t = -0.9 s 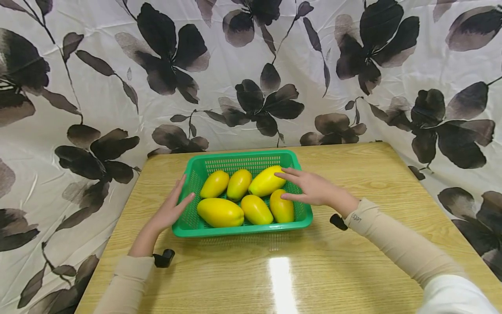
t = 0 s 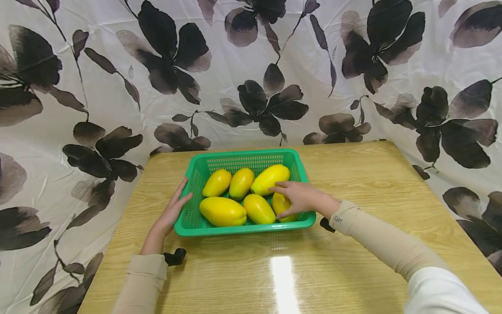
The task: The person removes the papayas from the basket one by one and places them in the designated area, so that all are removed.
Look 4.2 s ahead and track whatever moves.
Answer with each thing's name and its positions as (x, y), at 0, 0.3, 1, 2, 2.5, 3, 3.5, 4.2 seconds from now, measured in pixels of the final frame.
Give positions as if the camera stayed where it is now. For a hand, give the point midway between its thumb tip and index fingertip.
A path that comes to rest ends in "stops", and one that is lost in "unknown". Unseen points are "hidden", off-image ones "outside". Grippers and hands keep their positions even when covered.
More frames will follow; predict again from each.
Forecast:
small yellow papaya: (282, 206) (282, 207) (278, 213) (286, 202) (296, 195) (312, 188) (325, 188) (319, 192)
right hand: (265, 202) (268, 206) (264, 214) (271, 204) (280, 197) (295, 191) (309, 187) (305, 191)

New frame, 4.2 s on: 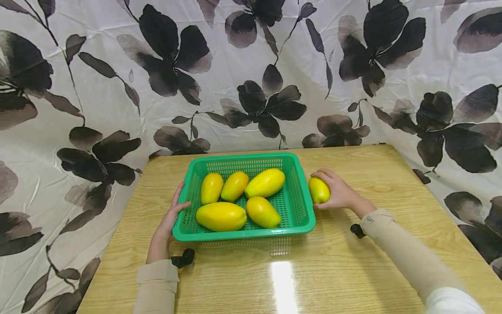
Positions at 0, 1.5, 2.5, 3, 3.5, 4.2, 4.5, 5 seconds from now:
right hand: (304, 190) (297, 194) (304, 192) (304, 182) (288, 178) (267, 179) (259, 183) (256, 186)

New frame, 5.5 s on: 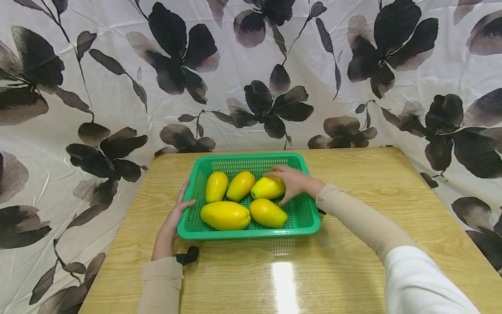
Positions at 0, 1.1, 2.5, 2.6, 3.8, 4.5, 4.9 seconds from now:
large yellow papaya: (268, 188) (269, 194) (302, 175) (309, 176) (343, 181) (343, 192) (341, 197)
right hand: (264, 190) (264, 194) (293, 175) (299, 175) (332, 180) (331, 189) (329, 193)

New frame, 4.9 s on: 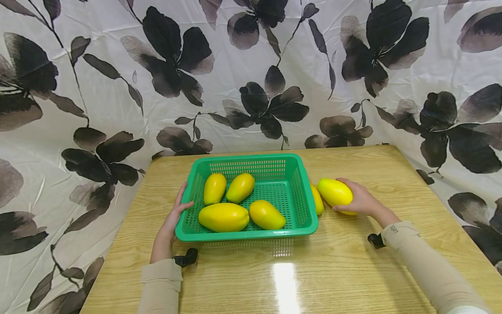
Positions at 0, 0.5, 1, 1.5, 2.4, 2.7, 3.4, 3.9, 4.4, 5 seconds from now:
right hand: (326, 192) (326, 193) (326, 193) (326, 192) (324, 170) (307, 167) (264, 174) (244, 181) (240, 197) (242, 207)

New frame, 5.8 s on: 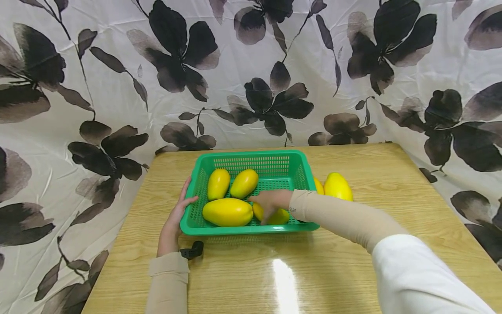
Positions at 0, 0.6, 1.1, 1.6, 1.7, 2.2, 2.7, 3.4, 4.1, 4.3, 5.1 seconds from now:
tapered yellow papaya: (271, 213) (271, 213) (271, 208) (269, 193) (269, 190) (271, 175) (288, 166) (324, 165) (357, 167) (368, 169) (367, 186)
right hand: (247, 211) (249, 215) (249, 210) (246, 195) (246, 192) (248, 175) (264, 164) (299, 160) (333, 160) (343, 161) (344, 178)

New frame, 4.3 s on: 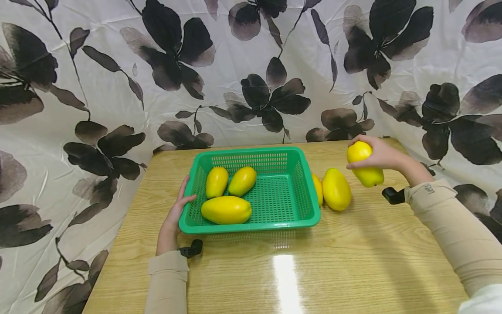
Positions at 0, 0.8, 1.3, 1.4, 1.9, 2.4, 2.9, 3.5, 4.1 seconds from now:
tapered yellow papaya: (365, 164) (365, 181) (362, 188) (362, 188) (364, 193) (364, 196) stops
right hand: (340, 157) (341, 173) (340, 180) (341, 180) (343, 185) (341, 189) (341, 188) (345, 181) (351, 164)

